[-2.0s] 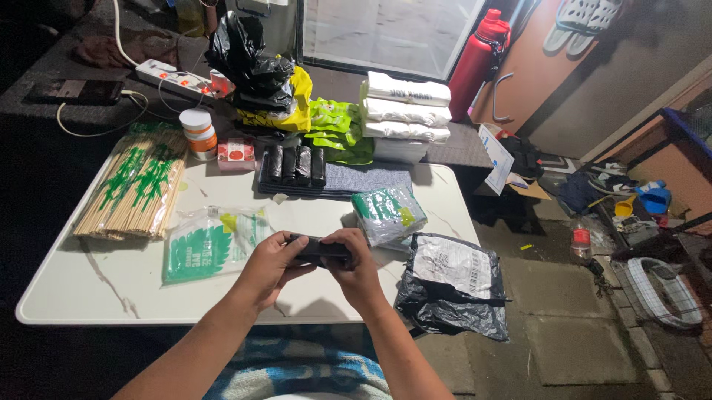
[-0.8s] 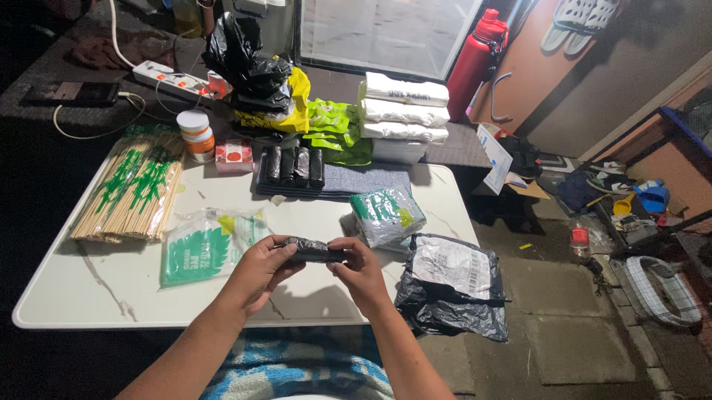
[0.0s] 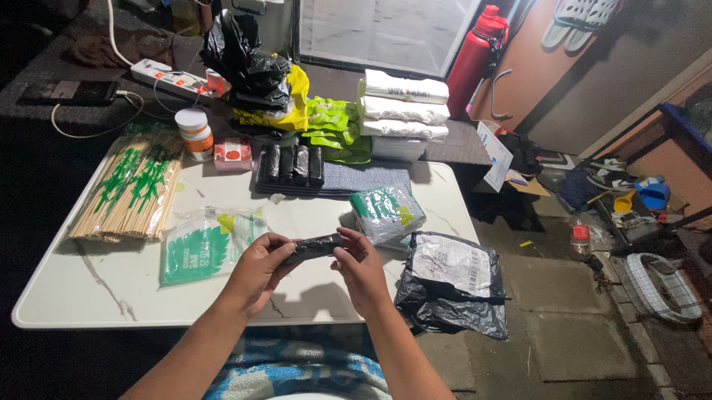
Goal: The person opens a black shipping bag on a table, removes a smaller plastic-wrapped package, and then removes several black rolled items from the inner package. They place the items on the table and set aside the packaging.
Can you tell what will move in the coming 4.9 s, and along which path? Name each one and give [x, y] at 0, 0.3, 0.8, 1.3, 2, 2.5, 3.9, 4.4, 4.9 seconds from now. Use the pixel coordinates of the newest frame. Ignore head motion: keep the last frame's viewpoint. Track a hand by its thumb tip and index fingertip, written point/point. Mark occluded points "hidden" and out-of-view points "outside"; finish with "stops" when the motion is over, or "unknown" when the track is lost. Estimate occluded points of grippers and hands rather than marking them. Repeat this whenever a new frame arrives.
black roll of trash bags: [315, 247] [321, 243] [324, 238] [336, 163] [333, 174] [330, 164] stops
empty clear wrapper with green print: [214, 244] [214, 244] [214, 244] [214, 244] [214, 244] [205, 240] [256, 262] [253, 263] [262, 260]
left hand: [290, 245]/[291, 245] [296, 248]/[294, 244] [316, 261]/[305, 251] [335, 200]/[325, 174] [335, 200]/[325, 178] [240, 213]/[251, 197] [234, 236]/[227, 232] [218, 222]/[223, 225] [257, 248]/[260, 237]
right hand: [336, 252]/[338, 231] [330, 249]/[332, 240] [336, 241]/[332, 231] [337, 159]/[347, 150] [324, 171]/[336, 170] [307, 201]/[315, 196] [318, 224]/[319, 220] [319, 230]/[322, 219] [326, 225]/[327, 216]

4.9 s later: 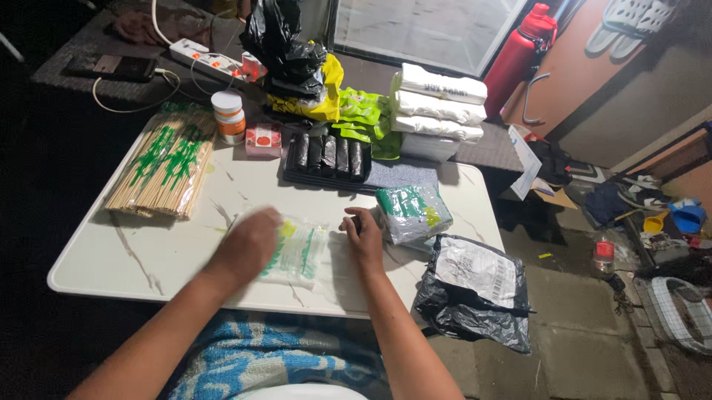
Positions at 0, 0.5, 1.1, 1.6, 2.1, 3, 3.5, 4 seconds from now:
empty clear wrapper with green print: [280, 251] [285, 253] [277, 250] [274, 245] [286, 247] [281, 247] [273, 246] [278, 235]
left hand: [277, 239]/[280, 228] [304, 282]/[285, 221] [268, 257]/[256, 217] [276, 267]/[251, 213] [295, 271]/[296, 224] [294, 277]/[278, 221] [261, 235]/[243, 210] [247, 235]/[232, 204]
right hand: [345, 221]/[347, 213] [316, 245]/[303, 223] [306, 259]/[312, 229] [341, 244]/[350, 221] [349, 245]/[336, 223] [351, 244]/[353, 209] [344, 249]/[347, 218] [360, 239]/[370, 213]

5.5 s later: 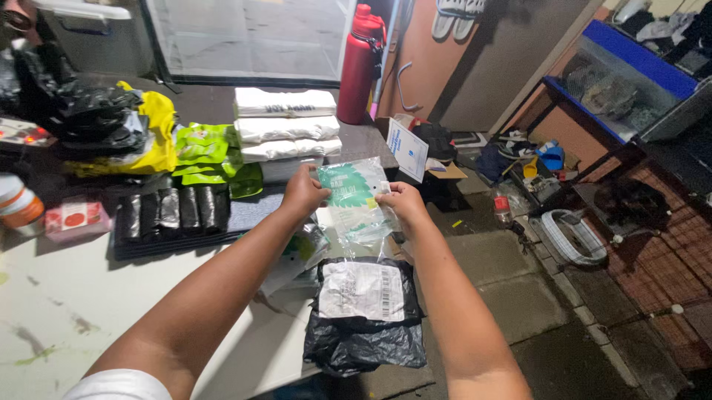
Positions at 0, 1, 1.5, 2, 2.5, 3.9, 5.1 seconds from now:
empty clear wrapper with green print: [354, 200] [340, 220] stops
plastic-wrapped pack of black rolls: [298, 247] [303, 244] [263, 253] [173, 318] [153, 335] [164, 332] [166, 330]
left hand: [329, 194]/[317, 169] [306, 284]/[300, 229] [234, 287]/[250, 247] [136, 340]/[132, 312] [174, 357]/[119, 312] [172, 373]/[141, 297] [171, 372]/[142, 296]
right hand: [377, 198]/[380, 188] [341, 217]/[347, 202] [291, 225]/[286, 218] [210, 339]/[201, 308] [187, 375]/[173, 342] [186, 373]/[164, 351] [178, 371]/[173, 366]

